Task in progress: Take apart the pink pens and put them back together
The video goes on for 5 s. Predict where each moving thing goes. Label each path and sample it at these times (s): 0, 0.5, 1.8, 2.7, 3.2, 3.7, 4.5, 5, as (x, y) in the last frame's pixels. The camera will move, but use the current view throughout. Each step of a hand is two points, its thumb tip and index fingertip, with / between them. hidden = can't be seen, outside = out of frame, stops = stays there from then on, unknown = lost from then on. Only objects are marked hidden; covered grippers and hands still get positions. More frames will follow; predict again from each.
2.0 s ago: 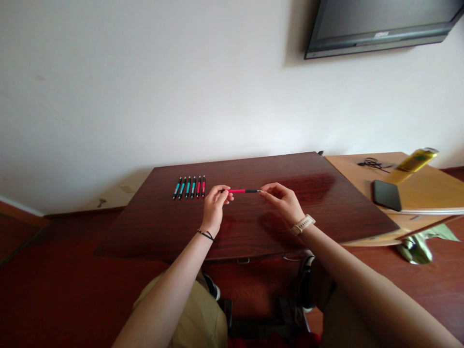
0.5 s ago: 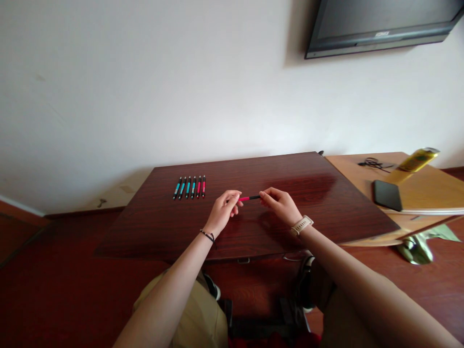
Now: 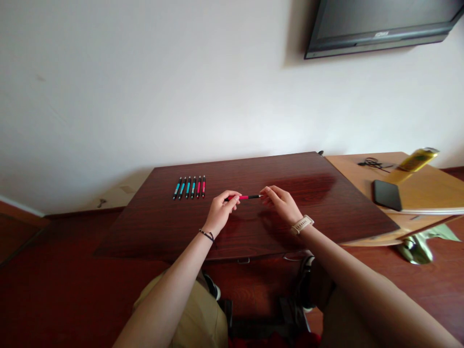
pink pen with black grip: (244, 197) (243, 196) (246, 199) (251, 202) (247, 200) (247, 199) (304, 170) (317, 171)
left hand: (239, 198)/(241, 197) (236, 196)/(239, 195) (242, 199)/(244, 198) (252, 205)/(253, 205) (251, 204)/(250, 203) (251, 203)/(250, 204) stops
right hand: (265, 189)/(262, 195) (260, 197)/(259, 195) (262, 195)/(268, 206) (265, 190)/(257, 187) (253, 211)/(247, 194) (251, 222)/(243, 199) (309, 186)/(307, 177) (322, 183)/(318, 178)

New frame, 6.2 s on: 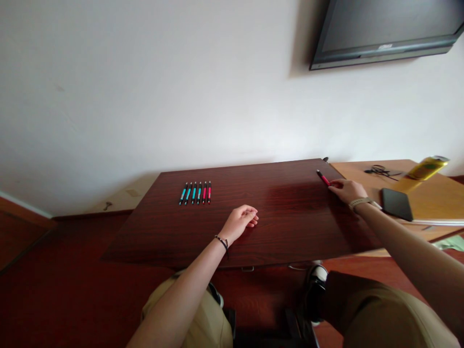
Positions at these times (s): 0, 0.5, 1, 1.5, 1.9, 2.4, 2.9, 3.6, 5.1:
pink pen barrel: (210, 192) (210, 192) (210, 192) (210, 192) (210, 192) (211, 190) (224, 191) (261, 204) (261, 205)
left hand: (257, 211)/(257, 214) (257, 212)/(257, 214) (258, 219)/(259, 220) (257, 221)/(263, 223) (246, 214)/(250, 215) (212, 200)/(206, 202) (218, 199)/(215, 202) (248, 209)/(246, 209) (252, 208)/(250, 209)

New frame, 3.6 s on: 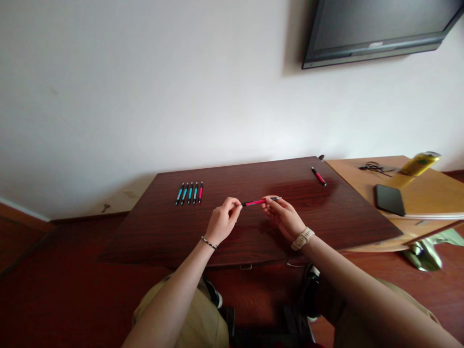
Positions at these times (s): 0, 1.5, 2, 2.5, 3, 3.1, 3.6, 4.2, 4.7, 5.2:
pink pen barrel: (254, 203) (254, 204) (254, 206) (253, 206) (253, 207) (252, 207) (248, 207) (252, 212) (253, 212) (239, 204)
black pen grip section: hidden hidden hidden hidden hidden hidden (271, 202) (273, 195) (281, 190) (275, 194)
small metal pen tip: hidden hidden hidden hidden hidden hidden hidden (280, 191) (288, 185) (279, 189)
thin white ink refill: hidden hidden hidden hidden hidden hidden (258, 204) (262, 204) (264, 202) (246, 193)
left hand: (241, 208)/(240, 208) (245, 206)/(244, 208) (247, 207)/(245, 210) (247, 208)/(246, 209) (247, 208)/(247, 210) (248, 209)/(247, 210) (241, 203)/(242, 217) (252, 216)/(253, 218) (251, 218)/(253, 219) (238, 211)/(240, 211)
right hand: (269, 200)/(265, 199) (266, 202)/(263, 201) (264, 204)/(261, 203) (264, 204)/(260, 203) (263, 205)/(260, 205) (264, 204)/(260, 204) (266, 202)/(262, 203) (270, 197)/(265, 199) (278, 191)/(272, 193) (273, 195)/(271, 190)

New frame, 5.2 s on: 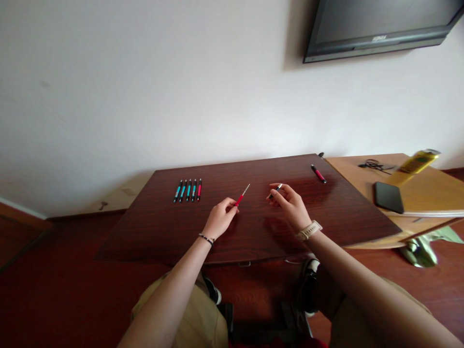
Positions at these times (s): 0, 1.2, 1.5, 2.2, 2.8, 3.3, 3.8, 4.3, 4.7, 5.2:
pink pen barrel: (239, 201) (226, 205) stops
black pen grip section: (276, 190) (252, 211) (252, 211) (252, 212) hidden hidden (268, 199) stops
small metal pen tip: (280, 186) (251, 208) (251, 208) hidden hidden hidden hidden hidden (253, 215) (275, 196)
thin white ink refill: (246, 189) (237, 196) stops
left hand: (237, 208)/(239, 208) (250, 207)/(254, 207) (250, 209)/(254, 210) (251, 208)/(253, 209) (249, 209)/(242, 219) (245, 206)/(241, 215) (247, 214)/(247, 213) (252, 215)/(251, 214) (256, 219)/(253, 213) (248, 213)/(249, 211)
right hand: (273, 191)/(271, 187) (253, 215)/(253, 223) (252, 217)/(252, 224) (250, 218)/(254, 223) (250, 223)/(252, 220) (264, 208)/(263, 200) (264, 201)/(267, 198) (258, 212)/(256, 204) (255, 217)/(254, 218) (277, 198)/(276, 198)

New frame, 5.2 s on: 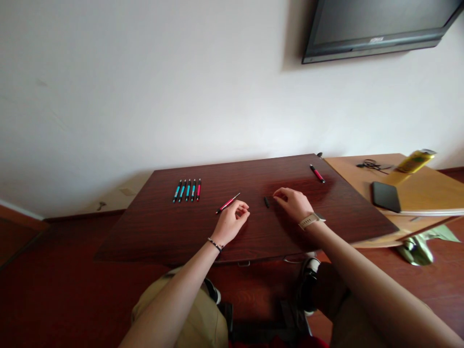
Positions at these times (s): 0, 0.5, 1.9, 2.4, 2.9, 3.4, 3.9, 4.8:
pink pen barrel: (224, 206) (224, 206) (235, 201) (240, 204) (242, 208) (242, 210) stops
thin white ink refill: (236, 196) (236, 196) (241, 197) (247, 198) (248, 204) stops
left hand: (248, 213)/(249, 210) (246, 211)/(247, 209) (235, 201)/(235, 203) (240, 205)/(241, 205) (244, 210)/(244, 211) stops
right hand: (276, 198)/(275, 198) (276, 202)/(273, 200) (273, 199)/(272, 188) (266, 203)/(263, 200) (257, 211)/(249, 201) (265, 201)/(260, 193) (270, 197)/(265, 191) (261, 204)/(259, 201)

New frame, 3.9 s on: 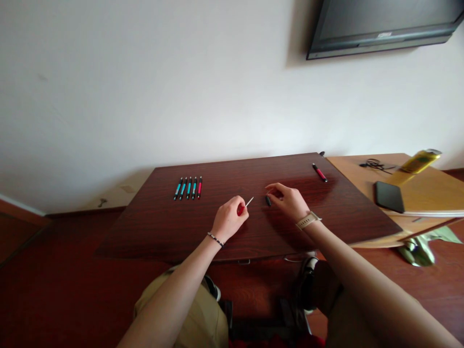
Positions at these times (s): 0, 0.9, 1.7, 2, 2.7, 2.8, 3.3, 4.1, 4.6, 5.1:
thin white ink refill: (249, 201) (249, 201) (249, 201) (248, 199) (258, 193) (257, 198) (250, 202) (251, 198) stops
right hand: (270, 196)/(266, 190) (261, 202)/(260, 199) (266, 196)/(261, 193) (259, 205)/(250, 202) (264, 193)/(258, 186) (261, 196)/(255, 192) (251, 203)/(246, 199) (247, 212)/(242, 205) (246, 212)/(242, 207) (245, 213)/(242, 209)

